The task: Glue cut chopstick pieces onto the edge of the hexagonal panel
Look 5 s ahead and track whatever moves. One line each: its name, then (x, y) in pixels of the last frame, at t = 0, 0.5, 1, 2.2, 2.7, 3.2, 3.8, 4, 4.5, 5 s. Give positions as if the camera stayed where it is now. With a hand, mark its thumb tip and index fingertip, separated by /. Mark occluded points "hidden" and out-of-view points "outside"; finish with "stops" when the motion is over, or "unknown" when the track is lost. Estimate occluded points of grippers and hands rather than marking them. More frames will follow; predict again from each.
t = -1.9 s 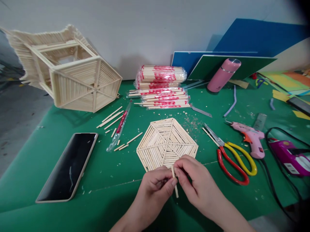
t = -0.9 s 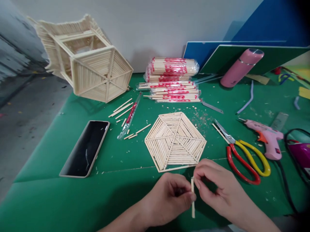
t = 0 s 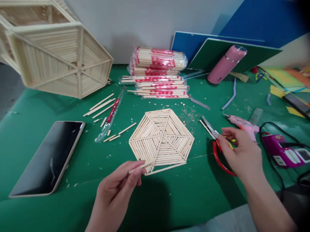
short cut chopstick piece: (140, 168) (162, 171) (167, 174) (157, 187) stops
pink hot glue gun: (245, 126) (245, 126) (245, 126) (237, 141) (221, 170) (220, 168) (218, 166) (208, 168) (212, 168) (211, 167)
left hand: (140, 172)/(144, 167) (157, 180)/(165, 174) (159, 183)/(170, 176) (151, 195)/(160, 190) (152, 194)/(161, 186) stops
right hand: (220, 137)/(222, 131) (185, 165)/(178, 158) (197, 159)/(197, 166) (240, 164)/(245, 164) (225, 191)/(219, 179) unknown

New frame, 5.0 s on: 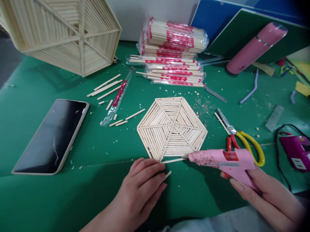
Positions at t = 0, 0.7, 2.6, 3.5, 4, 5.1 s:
pink hot glue gun: (228, 162) (221, 150) hidden (216, 161) (211, 161) (209, 161)
right hand: (231, 188)/(223, 168) (230, 170)/(223, 167) unknown

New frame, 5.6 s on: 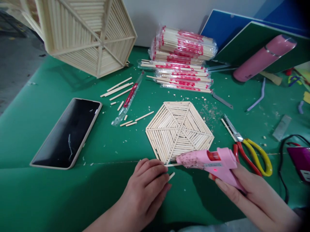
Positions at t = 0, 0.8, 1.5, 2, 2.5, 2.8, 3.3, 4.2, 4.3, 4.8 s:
short cut chopstick piece: (170, 177) (168, 177) (168, 178) (167, 178) (167, 178) (168, 177) (168, 178) (169, 177) (170, 176) (164, 174)
pink hot glue gun: (213, 163) (210, 162) (211, 158) (207, 159) (203, 157) (200, 155) (208, 150) (225, 158) (235, 160) (221, 162)
left hand: (166, 185)/(174, 179) (164, 185)/(172, 181) (164, 185)/(172, 181) (164, 185)/(172, 182) (164, 184)/(172, 180) (164, 184)/(173, 181) (163, 184)/(173, 181) (163, 183)/(171, 181) (163, 182)/(171, 180) (158, 177)/(165, 177)
right hand: (218, 182)/(211, 171) (222, 186)/(212, 170) (221, 180)/(214, 170) (223, 179)/(211, 169) unknown

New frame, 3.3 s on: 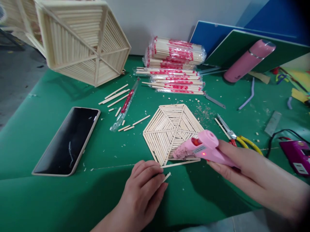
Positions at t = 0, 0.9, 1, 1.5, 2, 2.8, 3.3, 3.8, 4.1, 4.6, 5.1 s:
pink hot glue gun: (201, 148) (219, 156) (228, 157) (216, 159) (207, 157) (205, 159) stops
left hand: (162, 184)/(171, 181) (161, 183)/(169, 180) (161, 182)/(169, 180) (157, 178)/(163, 177) (162, 178)/(168, 176) (161, 179)/(167, 177) stops
right hand: (213, 164)/(218, 167) (225, 177)/(223, 176) (232, 179)/(234, 181) (222, 178)/(219, 174) (213, 175)/(218, 182) (211, 175)/(217, 185) stops

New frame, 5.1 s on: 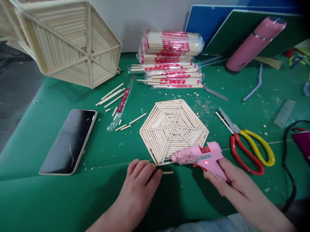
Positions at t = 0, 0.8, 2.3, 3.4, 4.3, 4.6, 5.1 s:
pink hot glue gun: (202, 157) (208, 156) (221, 159) (215, 158) (217, 158) (219, 159) (228, 160)
right hand: (208, 173)/(215, 184) (212, 174)/(220, 184) (225, 181)/(232, 187) (220, 178)/(225, 184) (220, 178)/(224, 184) (223, 178)/(220, 174) (232, 182)/(240, 190)

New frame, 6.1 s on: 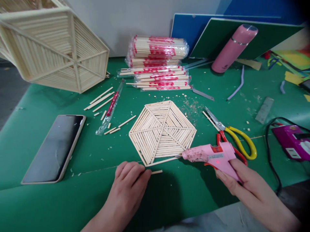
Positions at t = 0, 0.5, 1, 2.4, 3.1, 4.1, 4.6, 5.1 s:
short cut chopstick piece: (154, 173) (161, 163) (168, 156) (166, 157) (168, 155) stops
pink hot glue gun: (215, 157) (221, 157) (234, 150) (244, 133) (226, 121) stops
left hand: (147, 177)/(153, 175) (153, 166)/(160, 168) (160, 160)/(164, 162) (156, 161)/(161, 164) (156, 158)/(157, 166) (155, 171)/(162, 163) stops
right hand: (219, 176)/(222, 178) (224, 176)/(225, 180) (232, 168)/(226, 167) (240, 146)/(237, 141) (221, 135)/(227, 128) (180, 155)/(178, 151) stops

